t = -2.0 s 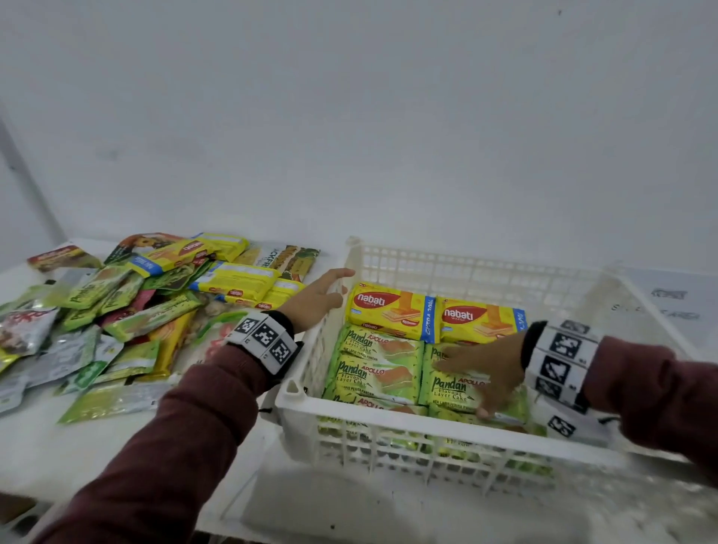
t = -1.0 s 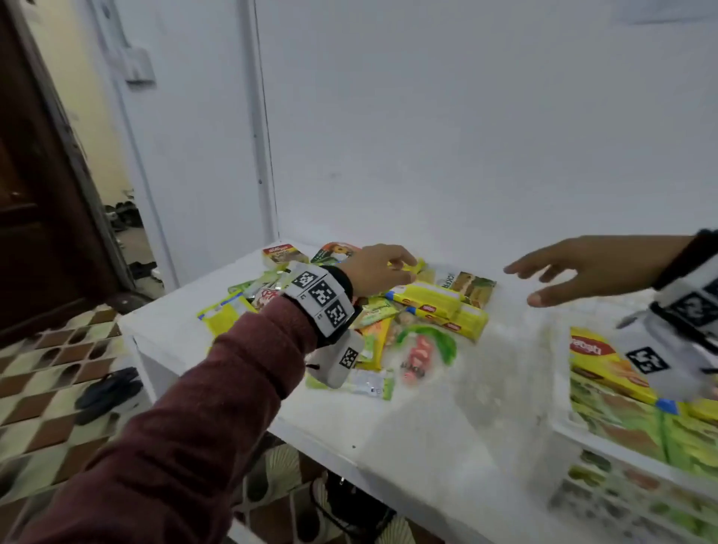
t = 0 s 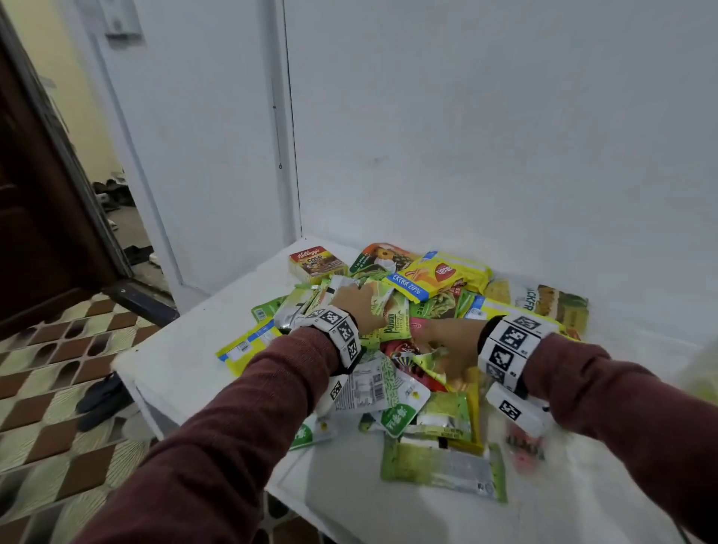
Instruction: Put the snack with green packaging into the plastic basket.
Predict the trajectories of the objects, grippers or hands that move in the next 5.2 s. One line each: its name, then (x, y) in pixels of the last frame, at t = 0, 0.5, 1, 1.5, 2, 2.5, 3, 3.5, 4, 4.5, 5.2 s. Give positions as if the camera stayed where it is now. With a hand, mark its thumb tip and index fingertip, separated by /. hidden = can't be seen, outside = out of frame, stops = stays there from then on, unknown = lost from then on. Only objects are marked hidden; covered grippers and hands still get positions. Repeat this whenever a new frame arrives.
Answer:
green Pandan cake packet: hidden hidden hidden (341, 241) (312, 291) (326, 292) (342, 227) (586, 219) outside outside outside
green Pandan cake packet: (435, 365) (395, 326) (402, 333) (389, 265) (355, 303) (364, 305) (413, 264) outside outside outside outside
left hand: (387, 320)/(369, 289) (373, 327)/(363, 314) (378, 324)/(369, 310) (339, 239)/(333, 246) (316, 283)/(305, 284) (328, 276)/(334, 282) (345, 222)/(338, 233) (592, 203)/(564, 205) outside outside outside
right hand: (442, 368)/(423, 349) (412, 338)/(386, 310) (417, 326)/(394, 323) (388, 264)/(392, 268) (336, 282)/(340, 287) (350, 284)/(360, 278) (406, 248)/(412, 243) outside outside outside outside

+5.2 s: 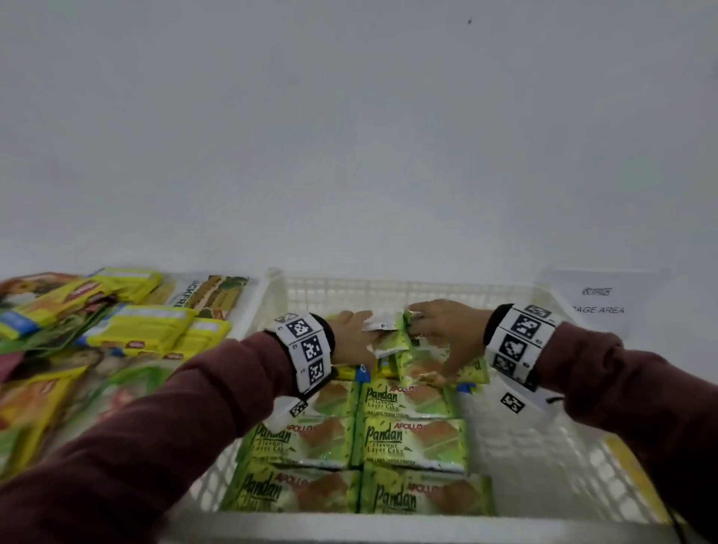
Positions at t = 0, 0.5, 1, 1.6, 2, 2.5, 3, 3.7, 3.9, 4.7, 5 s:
green Pandan cake packet: (384, 334) (374, 356) (370, 351) (344, 366) (328, 413) (338, 393) (337, 407) (338, 399) stops
green Pandan cake packet: (426, 361) (452, 381) (451, 381) (436, 348) (422, 388) (414, 406) (403, 410) (396, 406) (397, 408) (411, 406) (411, 406)
left hand: (372, 361)/(379, 334) (368, 363)/(361, 334) (371, 348)/(369, 332) (363, 347)/(361, 350) (340, 394)/(348, 368) (345, 373)/(355, 360) (331, 408)/(350, 389) (324, 380)/(326, 376) (324, 376)/(327, 376) (346, 336)/(336, 336) (345, 344)/(339, 342)
right hand: (432, 373)/(403, 327) (419, 376)/(419, 352) (414, 366)/(405, 335) (434, 305)/(443, 296) (443, 365)/(435, 351) (425, 390)/(408, 366) (408, 410)/(374, 388) (416, 399)/(379, 392) (411, 398)/(373, 388) (436, 337)/(428, 326) (438, 344)/(435, 329)

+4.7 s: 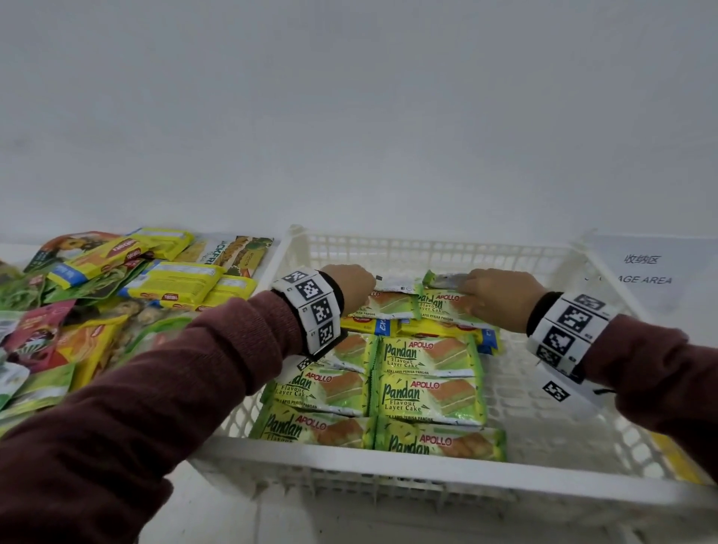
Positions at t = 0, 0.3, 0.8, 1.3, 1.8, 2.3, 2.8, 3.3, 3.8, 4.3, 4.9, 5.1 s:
green Pandan cake packet: (384, 304) (386, 310) (380, 294) (349, 414) (342, 430) (317, 427) stops
green Pandan cake packet: (451, 306) (454, 314) (467, 308) (446, 411) (436, 440) stops
green Pandan cake packet: (395, 284) (395, 284) (395, 284) (395, 284) (395, 284) (404, 291) (397, 289) (379, 290) (374, 295) (376, 267) (346, 376) (342, 378)
green Pandan cake packet: (447, 280) (447, 280) (447, 280) (447, 280) (447, 280) (442, 285) (442, 287) (447, 307) (447, 310) (465, 266) (423, 395) (426, 397)
left hand: (366, 293)/(357, 293) (365, 301)/(360, 300) (370, 296)/(370, 278) (328, 412)/(349, 392) (326, 421)/(345, 404) (390, 314)/(382, 299) (375, 299)/(385, 283) (371, 270)/(367, 272) (364, 300)/(355, 288) (377, 267)/(380, 246) (340, 371)/(352, 355) (337, 377)/(341, 354)
right hand: (458, 297)/(451, 287) (461, 305)/(458, 290) (470, 303)/(472, 291) (449, 408)/(416, 389) (452, 433)/(401, 428) (445, 309)/(428, 290) (456, 287)/(465, 282) (448, 302)/(450, 298) (453, 311)/(463, 300) (483, 262)/(467, 254) (429, 392)/(439, 403) (421, 362)/(381, 355)

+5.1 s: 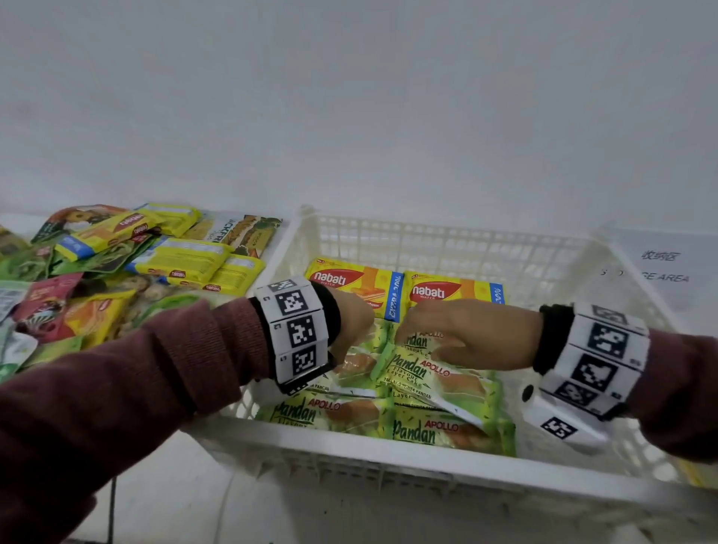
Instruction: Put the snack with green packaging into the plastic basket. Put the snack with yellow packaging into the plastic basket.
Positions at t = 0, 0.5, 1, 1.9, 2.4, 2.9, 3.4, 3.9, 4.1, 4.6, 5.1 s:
green Pandan cake packet: (353, 365) (352, 375) (362, 372) (354, 371) (307, 375) stops
green Pandan cake packet: (440, 387) (435, 385) (426, 384) (432, 386) (429, 402) stops
yellow Nabati wafer pack: (99, 314) (99, 314) (99, 314) (99, 314) (99, 314) (99, 314) (99, 314) (106, 328) (111, 324) (109, 303) (124, 250)
yellow Nabati wafer pack: (104, 233) (104, 233) (104, 233) (104, 233) (104, 233) (104, 233) (104, 233) (104, 233) (104, 233) (104, 233) (126, 216)
yellow Nabati wafer pack: (181, 259) (181, 259) (181, 259) (181, 259) (181, 259) (181, 259) (181, 259) (158, 258) (164, 256) (198, 225) (215, 255)
left hand: (345, 362)/(350, 339) (336, 358)/(342, 365) (344, 386)/(355, 365) (343, 390)/(369, 328) (388, 292)/(394, 252) (180, 210)/(196, 179) (56, 304)/(77, 284) (88, 327)/(127, 285) (92, 323)/(120, 286) (110, 265)/(123, 237) (106, 225)/(90, 229)
right hand: (433, 351)/(392, 342) (447, 395)/(393, 358) (433, 408)/(399, 359) (461, 431)/(429, 330) (495, 390)/(413, 298) (216, 296)/(230, 228) (106, 274)/(134, 238) (157, 284)/(164, 237) (171, 285)/(172, 242) (184, 215)/(202, 218) (181, 260)/(223, 244)

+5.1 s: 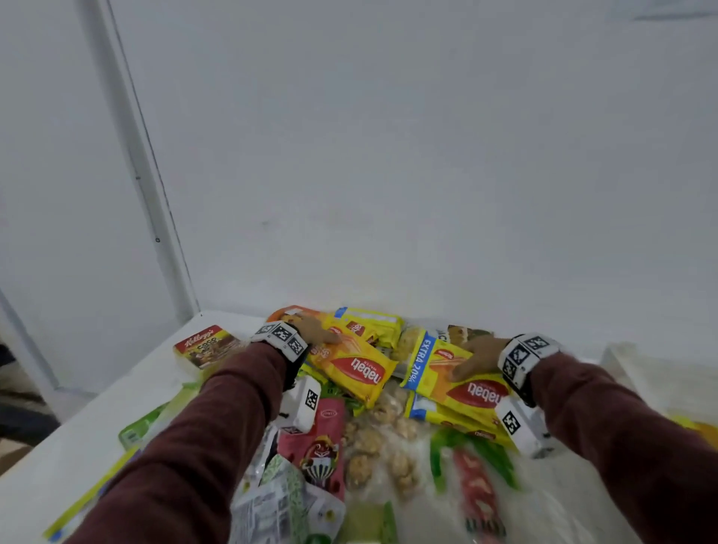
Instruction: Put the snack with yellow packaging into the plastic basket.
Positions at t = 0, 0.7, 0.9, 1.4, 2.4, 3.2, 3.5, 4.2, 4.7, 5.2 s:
yellow Nabati wafer pack: (352, 365) (352, 366) (356, 333) (531, 293) outside outside outside outside outside outside
yellow Nabati wafer pack: (353, 328) (358, 322) (365, 285) (546, 217) hidden outside outside outside stops
yellow Nabati wafer pack: (454, 378) (452, 376) (465, 341) outside outside outside outside outside outside outside
yellow Nabati wafer pack: (449, 415) (434, 412) (450, 381) outside outside outside stops
left hand: (341, 338)/(312, 338) (351, 333)/(336, 332) (358, 298)/(343, 299) (533, 243)/(514, 252) outside outside outside outside outside outside
right hand: (442, 389)/(454, 363) (446, 390)/(444, 347) (458, 350)/(464, 317) outside outside outside outside outside outside outside

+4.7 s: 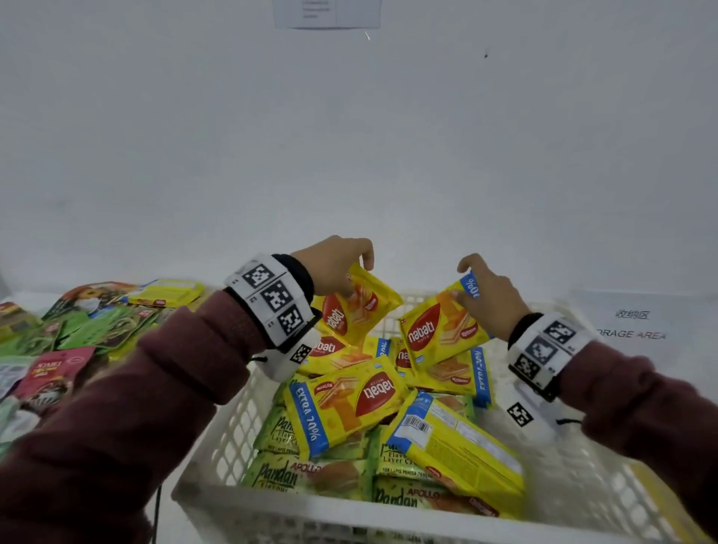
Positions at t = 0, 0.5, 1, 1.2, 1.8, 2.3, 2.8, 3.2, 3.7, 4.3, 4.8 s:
yellow Nabati wafer pack: (353, 308) (373, 307) (377, 321) (373, 334) (369, 356) (377, 357) (379, 353) (368, 351) (366, 351) (361, 349) (353, 341)
yellow Nabati wafer pack: (346, 404) (346, 404) (346, 404) (346, 404) (346, 404) (346, 404) (346, 404) (346, 404) (346, 404) (346, 404) (355, 422)
yellow Nabati wafer pack: (443, 323) (435, 359) (433, 357) (431, 356) (433, 360) (435, 360) (435, 360) (434, 359) (429, 360) (424, 355) (432, 354)
yellow Nabati wafer pack: (454, 451) (454, 451) (454, 451) (454, 451) (454, 451) (454, 451) (454, 451) (454, 451) (454, 451) (454, 451) (465, 464)
left hand: (353, 292)/(367, 266) (369, 312)/(387, 263) (370, 347)/(390, 282) (360, 359)/(391, 301) (361, 378)/(376, 336) (358, 380)/(390, 351) (358, 376)/(401, 323) (343, 376)/(363, 326) (333, 358)/(363, 323) (349, 346)/(346, 340) (371, 407)/(340, 385)
right hand: (453, 289)/(460, 273) (446, 380)/(461, 328) (441, 385)/(445, 329) (436, 385)/(449, 336) (440, 394)/(435, 333) (447, 393)/(438, 330) (447, 393)/(437, 331) (444, 389)/(437, 332) (442, 391)/(426, 332) (434, 369)/(420, 320) (430, 484)/(397, 403)

